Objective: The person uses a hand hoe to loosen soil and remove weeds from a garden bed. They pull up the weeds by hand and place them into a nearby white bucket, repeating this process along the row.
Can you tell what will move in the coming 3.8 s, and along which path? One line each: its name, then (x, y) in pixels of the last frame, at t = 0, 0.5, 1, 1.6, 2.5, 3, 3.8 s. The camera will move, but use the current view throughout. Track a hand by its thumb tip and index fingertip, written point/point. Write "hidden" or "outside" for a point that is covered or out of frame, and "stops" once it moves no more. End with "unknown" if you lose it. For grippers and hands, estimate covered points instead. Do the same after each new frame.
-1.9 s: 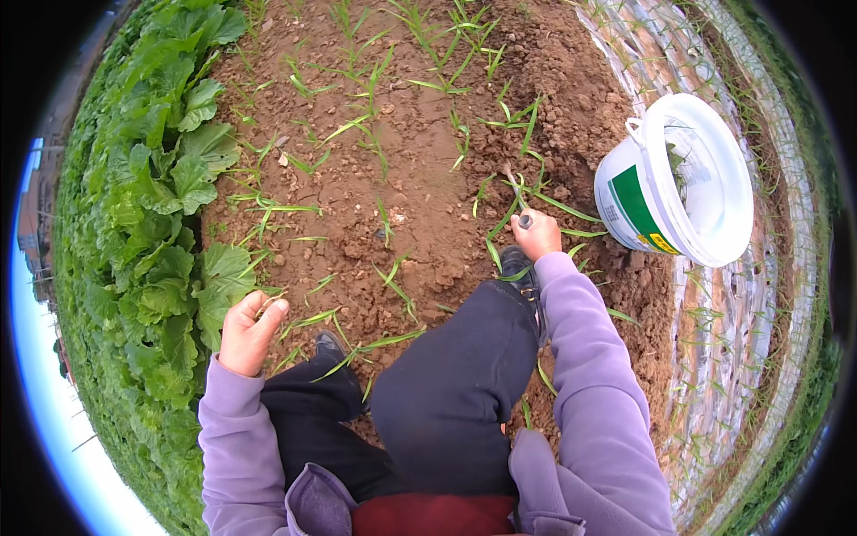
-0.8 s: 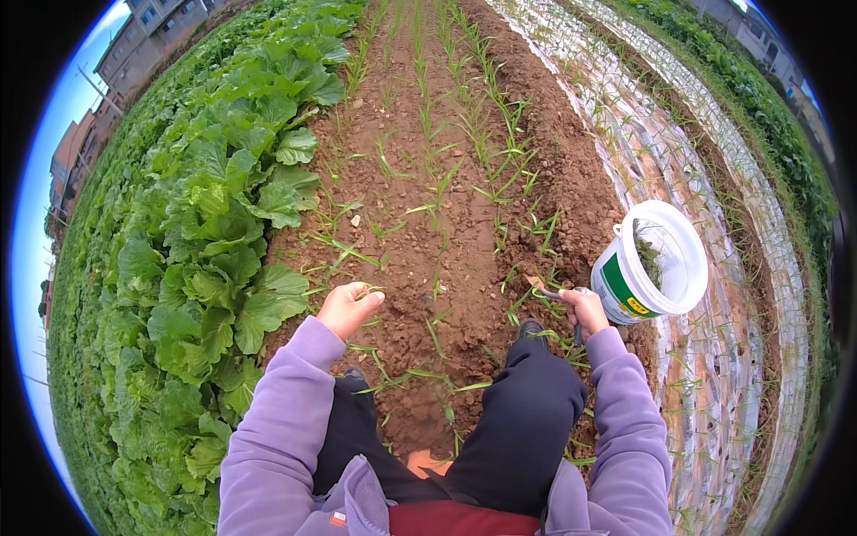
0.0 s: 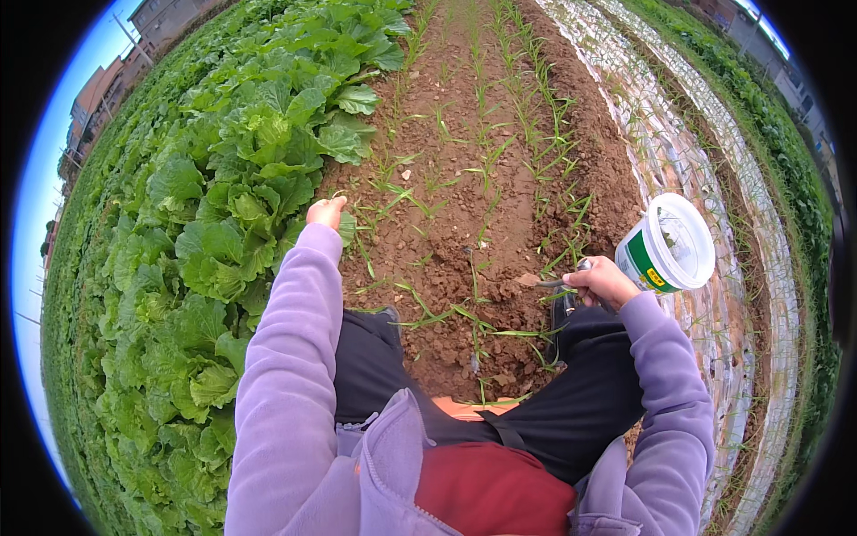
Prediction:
small hand hoe with grey handle: (560, 283) (555, 287) (555, 293) (555, 296) (555, 293) (554, 295) (559, 301)
small thin weed stem: (337, 194) (301, 236) hidden hidden hidden hidden hidden
left hand: (342, 198)/(340, 207) (307, 247)/(308, 244) (318, 265)/(314, 271) (319, 260)/(318, 264) (329, 252)/(328, 256) (335, 250)/(331, 255) (393, 183)/(398, 189)
right hand: (566, 278)/(580, 282) (559, 290)/(573, 291) (562, 302)/(572, 299) (560, 312)/(566, 302) (558, 311)/(564, 299) (554, 313)/(562, 300) (517, 319)/(516, 315)

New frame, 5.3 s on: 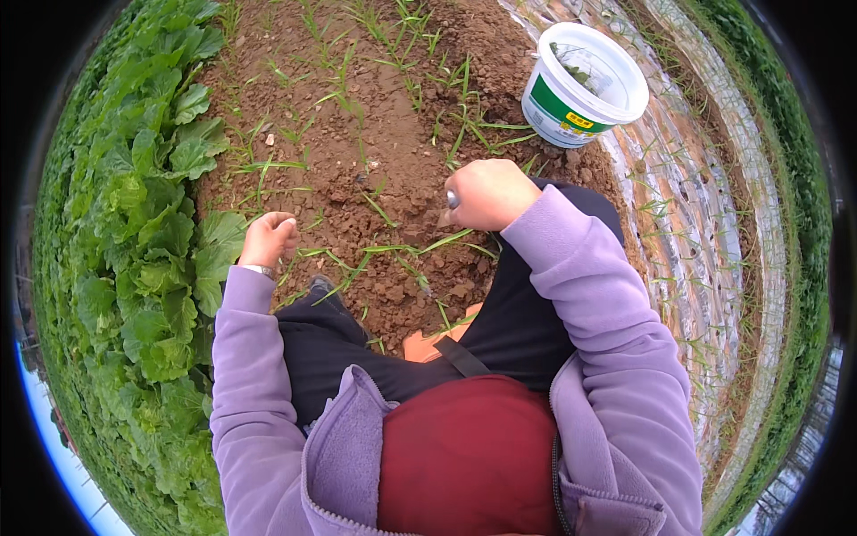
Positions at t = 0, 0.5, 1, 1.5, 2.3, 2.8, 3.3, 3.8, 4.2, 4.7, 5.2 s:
small hand hoe with grey handle: (451, 204) (444, 196) (428, 207) (420, 212) (411, 197) (435, 210) (425, 193) (419, 190) (413, 169) (416, 168) (414, 146)
left hand: (293, 219)/(294, 215) (274, 200)/(284, 193) (288, 209)/(294, 202) (304, 210)/(309, 204) (307, 211)/(312, 205) (304, 217)/(310, 209) (317, 216)/(322, 207) (316, 212)/(321, 204) (315, 221)/(319, 214) (322, 230)/(324, 218) (332, 226)/(333, 215)
right hand: (453, 219)/(463, 202) (443, 196)/(454, 201) (429, 222)/(439, 224) (425, 218)/(427, 228) (414, 198)/(420, 203) (433, 222)/(444, 230) (433, 195)/(438, 202) (418, 198)/(426, 206) (414, 177)/(420, 185) (415, 184)/(424, 192) (417, 155)/(423, 163)

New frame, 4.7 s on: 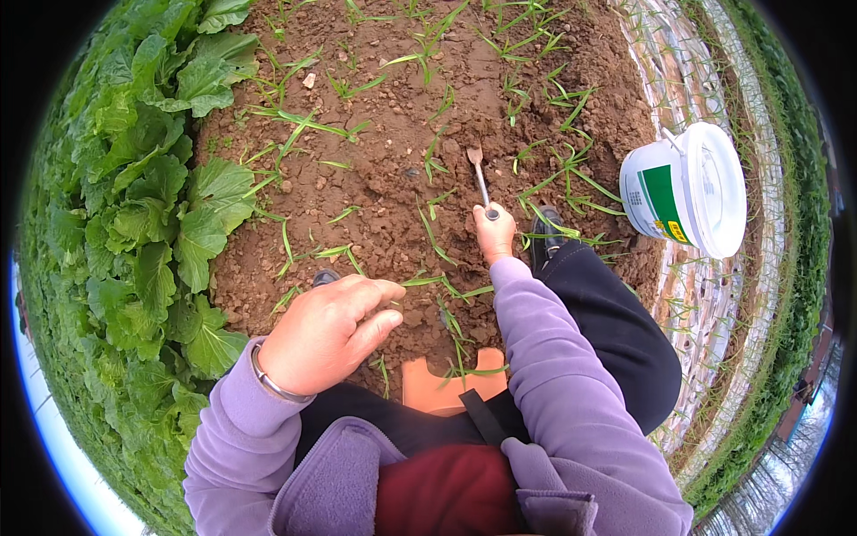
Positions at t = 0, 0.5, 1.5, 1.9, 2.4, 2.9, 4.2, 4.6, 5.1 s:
small hand hoe with grey handle: (483, 189) (488, 158) (478, 107) (492, 179) (506, 263) (517, 236) (548, 237) (544, 246) (548, 246)
left hand: (395, 321)/(396, 294) (408, 316)/(408, 288) (403, 306)/(404, 279) (375, 289)/(375, 269) (338, 251)/(339, 230) (357, 254)/(358, 233) (376, 248)/(375, 227) (374, 253)/(370, 231) (381, 252)/(377, 231)
right hand: (477, 207)/(482, 219) (488, 170)/(491, 183) (472, 116)/(476, 123) (490, 193)/(493, 195) (512, 273)/(519, 270) (513, 251)/(520, 245) (554, 234)/(557, 242) (541, 260)/(552, 255) (557, 230)/(558, 238)

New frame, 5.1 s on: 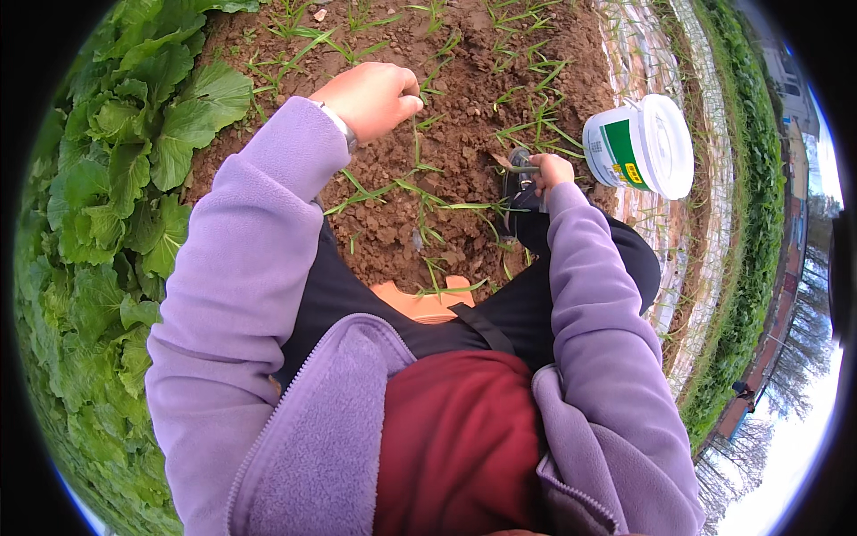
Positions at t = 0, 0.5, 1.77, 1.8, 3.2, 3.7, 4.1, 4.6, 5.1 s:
small hand hoe with grey handle: (524, 169) (520, 188) (462, 167) (461, 167) (387, 164) (373, 159) (364, 154) (350, 143) (338, 171)
left hand: (416, 105)/(409, 96) (424, 109)/(416, 100) (408, 100)/(402, 92) (410, 102)/(403, 93) (440, 295)/(434, 286) (441, 279)/(432, 273) (434, 274)/(426, 262) (445, 286)/(435, 282) (423, 295)/(424, 284)
right hand: (532, 156)/(533, 163) (524, 196)/(530, 192) (472, 169)/(480, 171) (469, 168)/(478, 172) (400, 173)/(413, 181) (381, 177)/(391, 181) (377, 164)/(391, 173) (361, 142)/(368, 148) (350, 171)/(362, 179)

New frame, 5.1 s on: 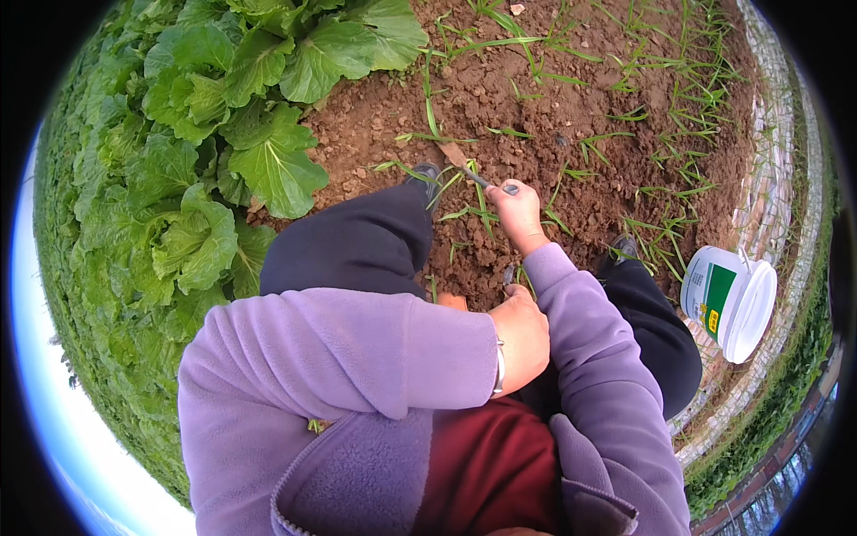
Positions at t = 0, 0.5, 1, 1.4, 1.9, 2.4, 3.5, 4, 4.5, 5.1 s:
small hand hoe with grey handle: (479, 180) (497, 194) (517, 242) (515, 237) (481, 223) (475, 207) (528, 232) (512, 261) (496, 270) (534, 242)
left hand: (510, 354)/(515, 343) (486, 363)/(495, 347) (482, 364)/(486, 349) (492, 358)/(494, 344) (500, 350)/(495, 341) (499, 341)/(496, 330) (482, 361)/(480, 352) (472, 366)/(468, 358) (477, 361)/(478, 350) (481, 361)/(482, 351)
right hand: (490, 186)/(498, 201) (513, 211)/(526, 222) (522, 267)/(533, 269) (525, 278)/(531, 276) (486, 237)/(493, 247) (477, 227)/(485, 233) (540, 255)/(550, 255) (524, 287)/(531, 284) (511, 291)/(519, 291) (536, 265)/(546, 264)

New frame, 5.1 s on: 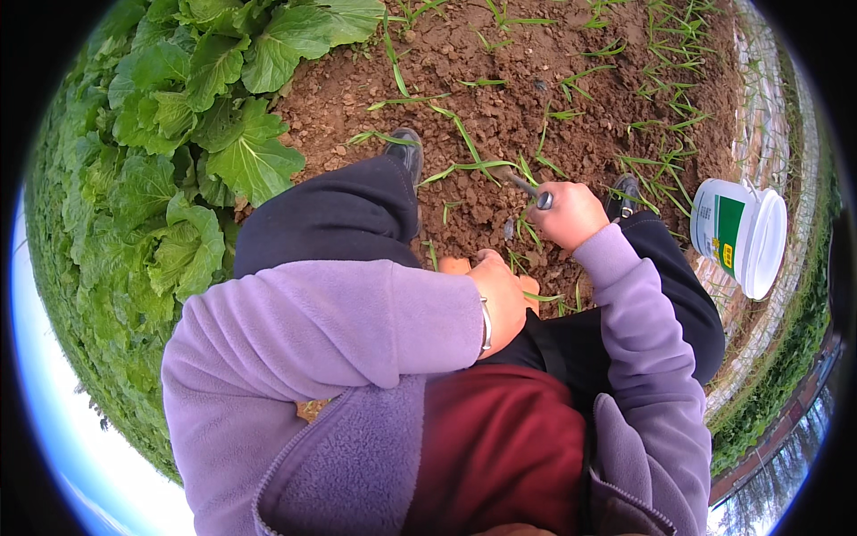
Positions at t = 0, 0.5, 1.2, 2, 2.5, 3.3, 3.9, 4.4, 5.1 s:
small hand hoe with grey handle: (526, 188) (529, 184) (694, 213) (589, 164) (581, 179) (589, 173) (592, 168) (598, 172) (579, 165)
left hand: (488, 320)/(488, 309) (490, 316)/(490, 304) (534, 52)/(488, 21) (551, 45)/(526, 43) (586, 87)/(575, 47) (578, 46)/(568, 31) (567, 16)/(553, 10) (581, 30)/(573, 18) (559, 14)/(546, 16)
right hand: (532, 211)/(543, 209) (537, 197)/(551, 198) (684, 249)/(684, 245) (699, 206)/(640, 198) (588, 204)/(576, 219) (606, 207)/(594, 219) (624, 222)/(613, 248) (617, 214)/(608, 236) (611, 217)/(598, 214)

